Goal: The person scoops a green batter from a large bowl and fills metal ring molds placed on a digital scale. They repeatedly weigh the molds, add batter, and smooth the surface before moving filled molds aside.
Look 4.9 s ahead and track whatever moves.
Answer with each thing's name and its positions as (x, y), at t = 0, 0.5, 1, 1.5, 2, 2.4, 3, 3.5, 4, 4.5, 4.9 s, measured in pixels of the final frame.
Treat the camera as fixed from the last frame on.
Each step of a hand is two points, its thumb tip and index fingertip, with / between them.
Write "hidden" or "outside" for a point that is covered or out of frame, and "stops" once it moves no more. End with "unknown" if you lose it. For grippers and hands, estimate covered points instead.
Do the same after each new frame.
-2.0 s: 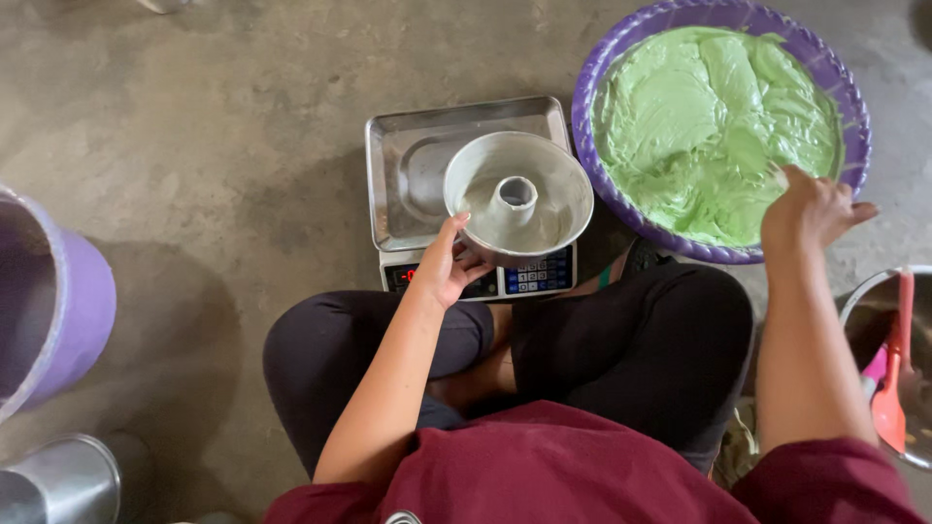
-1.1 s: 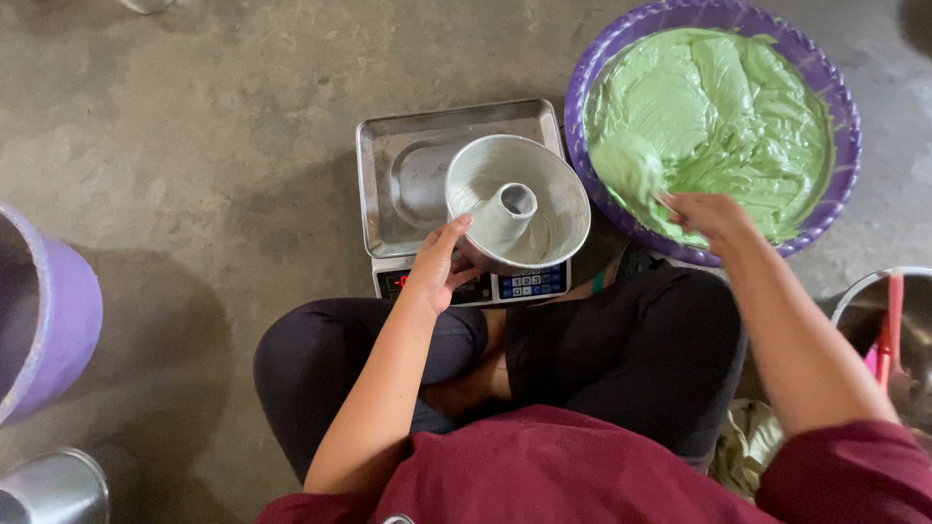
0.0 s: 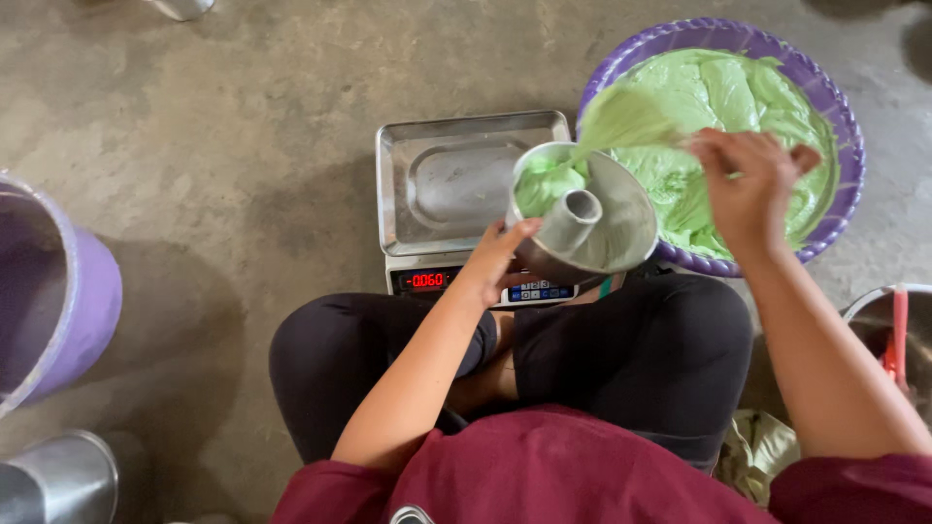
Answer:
small metal ring mold: (582, 213) (560, 210) (546, 206) (570, 200) (582, 201) (552, 198) (547, 201) (558, 188) (551, 180) (495, 174) (497, 173)
batter-coated plastic spoon: (638, 121) (731, 215) (682, 154) (602, 139) (740, 102) (734, 203) (691, 231) (679, 95) (572, 120) (574, 70) (695, 235)
left hand: (533, 224)/(518, 221) (496, 236)/(505, 233) (492, 237)/(500, 229) (527, 233)/(505, 216) (530, 233)/(529, 230) (508, 243)/(506, 226) (493, 244)/(499, 241) (518, 233)/(510, 226) (517, 229)/(499, 220) (475, 217)/(471, 217) (409, 228)/(406, 216)
right hand: (700, 149)/(699, 147) (752, 221)/(765, 239) (691, 186)/(688, 191) (669, 134)/(671, 133) (769, 158)/(765, 155) (777, 214)/(777, 211) (724, 236)/(735, 232) (711, 150)/(704, 159) (625, 128)/(643, 131) (592, 132)/(580, 133) (728, 247)/(734, 242)

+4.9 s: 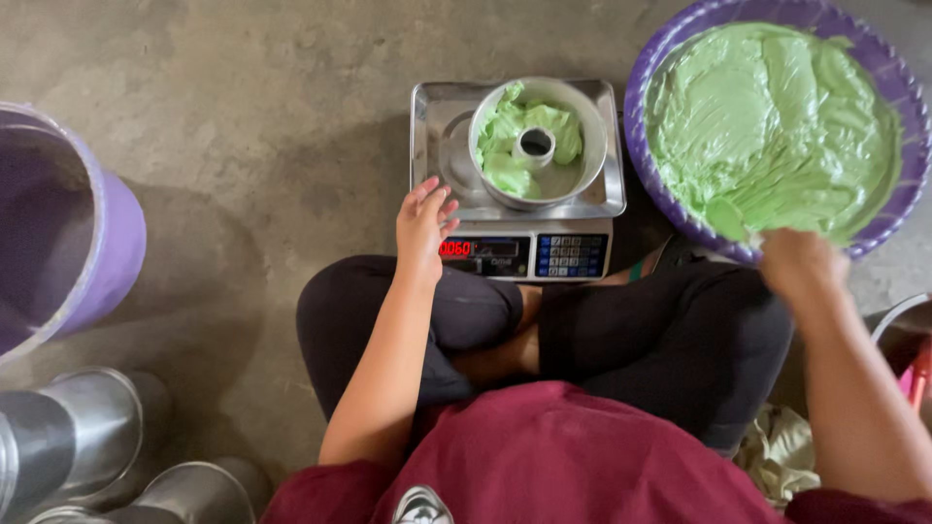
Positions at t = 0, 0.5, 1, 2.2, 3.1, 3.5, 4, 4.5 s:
small metal ring mold: (536, 143) (536, 143) (537, 143) (543, 143) (548, 152) (524, 144) (503, 144) (495, 144)
batter-coated plastic spoon: (732, 224) (722, 208) (565, 139) (670, 98) (500, 147) (536, 82) (512, 95) (510, 100)
left hand: (440, 194)/(436, 182) (459, 194)/(455, 183) (491, 186)/(492, 178) (477, 190)/(472, 171) (488, 134)/(489, 115) (502, 196)/(487, 189) (474, 187)/(461, 182) (454, 175)/(451, 177)
right hand: (767, 239)/(773, 234) (772, 230)/(757, 216) (633, 157)/(605, 146) (726, 102)/(725, 112) (527, 141)/(518, 132) (560, 51)/(583, 24) (530, 63)/(552, 54) (535, 71)/(544, 74)

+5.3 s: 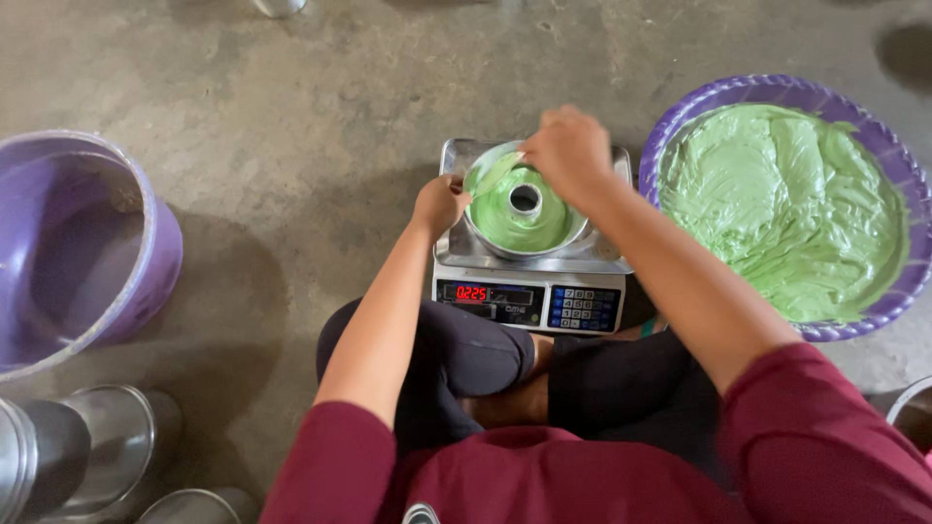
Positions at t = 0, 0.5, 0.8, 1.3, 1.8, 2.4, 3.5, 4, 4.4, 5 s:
small metal ring mold: (526, 199) (524, 198) (532, 196) (532, 196) (532, 196) (532, 196) (532, 196) (344, 142) (352, 120) hidden
batter-coated plastic spoon: (495, 173) (565, 181) (650, 147) (768, 244) (747, 282) (558, 162) (795, 220) (541, 94) (534, 91) (584, 62)
left hand: (473, 189)/(466, 182) (518, 245)/(521, 244) (518, 254)/(523, 251) (419, 228)/(425, 220) (462, 232)/(455, 224) (459, 230)/(453, 224) (489, 225)/(477, 223) (324, 179)/(334, 175) (336, 116)/(333, 121) (580, 144)/(588, 132)
right hand: (531, 156)/(536, 152) (602, 184)/(611, 191) (762, 198)/(748, 190) (813, 277)/(792, 261) (782, 295)/(781, 284) (619, 170)/(600, 169) (827, 217)/(869, 242) (572, 133)/(579, 121) (566, 138)/(571, 124) (607, 125)/(612, 110)

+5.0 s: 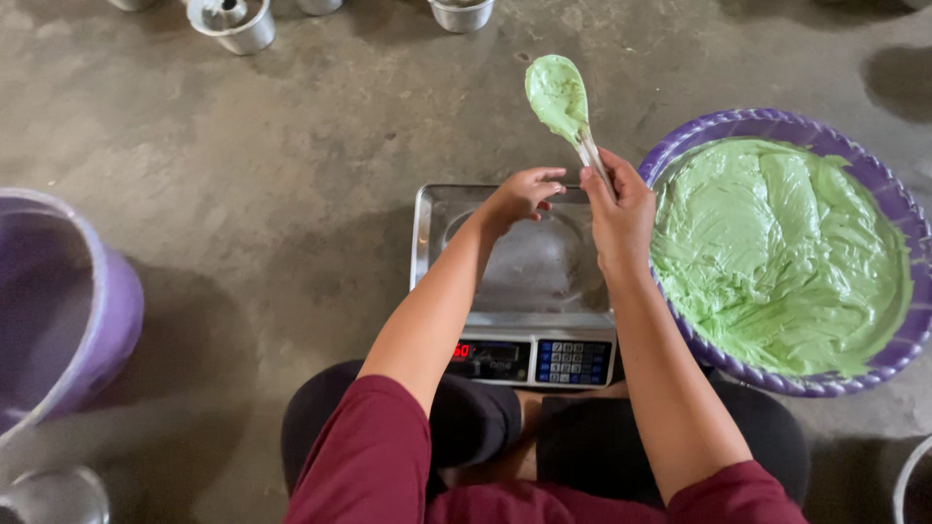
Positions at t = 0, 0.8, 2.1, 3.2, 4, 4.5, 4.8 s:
batter-coated plastic spoon: (561, 105) (488, 222) (160, 451) (166, 437) (276, 262) (363, 201) (389, 186)
stack of metal ring molds: outside outside outside outside (207, 348) (266, 252) (276, 227)
left hand: (562, 183)/(570, 169) (448, 304)/(445, 278) outside outside (254, 419)/(233, 421) (300, 319)/(270, 326) (318, 300)/(288, 299)
right hand: (588, 171)/(592, 153) (504, 295)/(492, 282) (216, 499)/(221, 485) (214, 485)/(218, 472) (291, 324)/(297, 310) (357, 274)/(361, 263) (380, 259)/(384, 249)

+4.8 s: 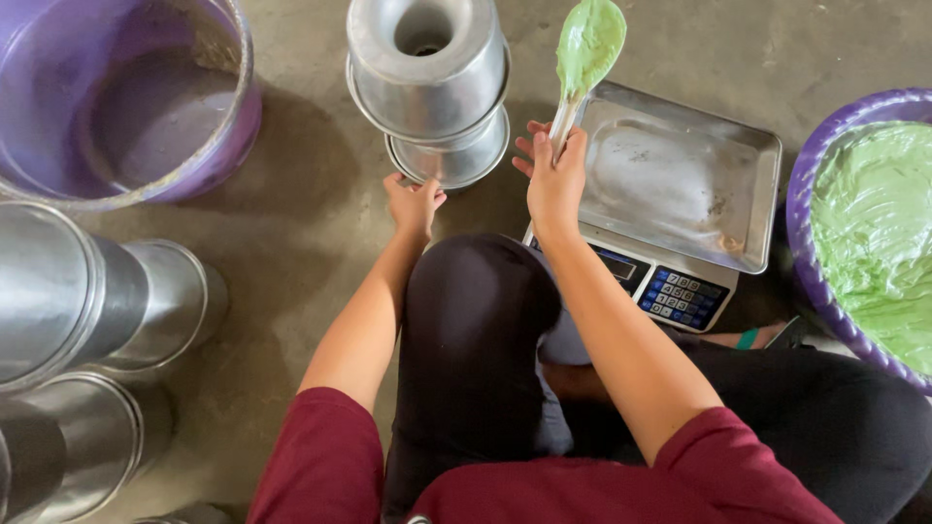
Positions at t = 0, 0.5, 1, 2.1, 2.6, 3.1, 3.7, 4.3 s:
batter-coated plastic spoon: (587, 55) (607, 35) (300, 91) (205, 238) (238, 192) (292, 149) (405, 102) (479, 96)
stack of metal ring molds: (80, 295) (80, 295) (80, 295) (52, 306) (66, 293) (148, 268) (262, 213) (302, 187)
large metal ring mold: outside outside outside outside outside outside (145, 139) (198, 102)
left hand: (440, 171)/(404, 163) (445, 174)/(409, 160) (260, 297)/(257, 288) (136, 335)/(148, 333) (173, 325)/(170, 326) (234, 306)/(231, 305) (318, 266)/(315, 265) (352, 246)/(345, 242)
right hand: (543, 135)/(546, 127) (549, 120)/(559, 107) (324, 191)/(323, 174) (239, 291)/(243, 279) (269, 253)/(272, 243) (316, 223)/(318, 215) (408, 198)/(408, 183) (462, 197)/(465, 184)

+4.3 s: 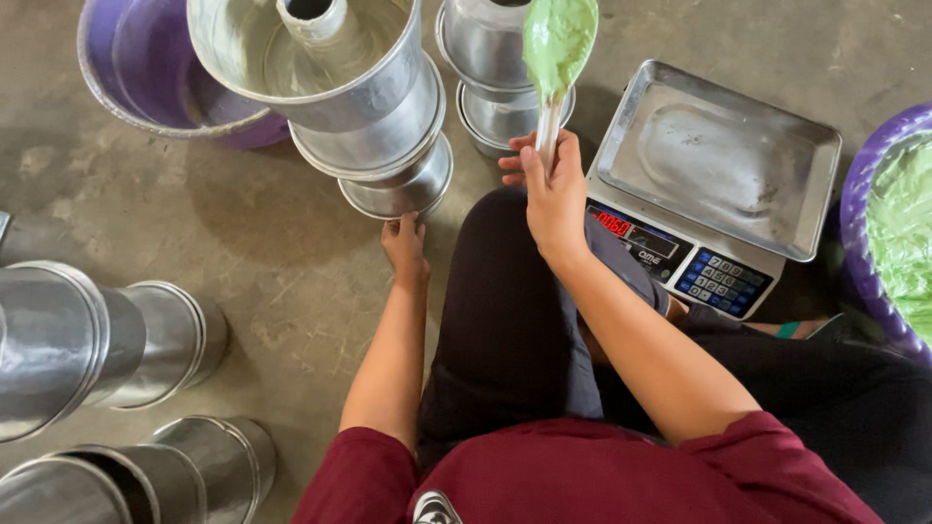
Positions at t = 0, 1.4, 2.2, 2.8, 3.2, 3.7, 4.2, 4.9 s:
batter-coated plastic spoon: (558, 51) (455, 24) outside outside outside (896, 320) outside outside
large metal ring mold: (306, 41) (314, 31) (764, 79) outside outside outside outside outside
left hand: (411, 201)/(404, 198) (114, 25)/outside (578, 101)/(568, 79) (706, 213)/(703, 222) (707, 205)/(700, 209) (712, 197)/(709, 199) (761, 212)/(746, 208) (823, 231)/(775, 208)
right hand: (528, 149)/(533, 137) outside (844, 143)/(824, 135) outside outside outside outside outside

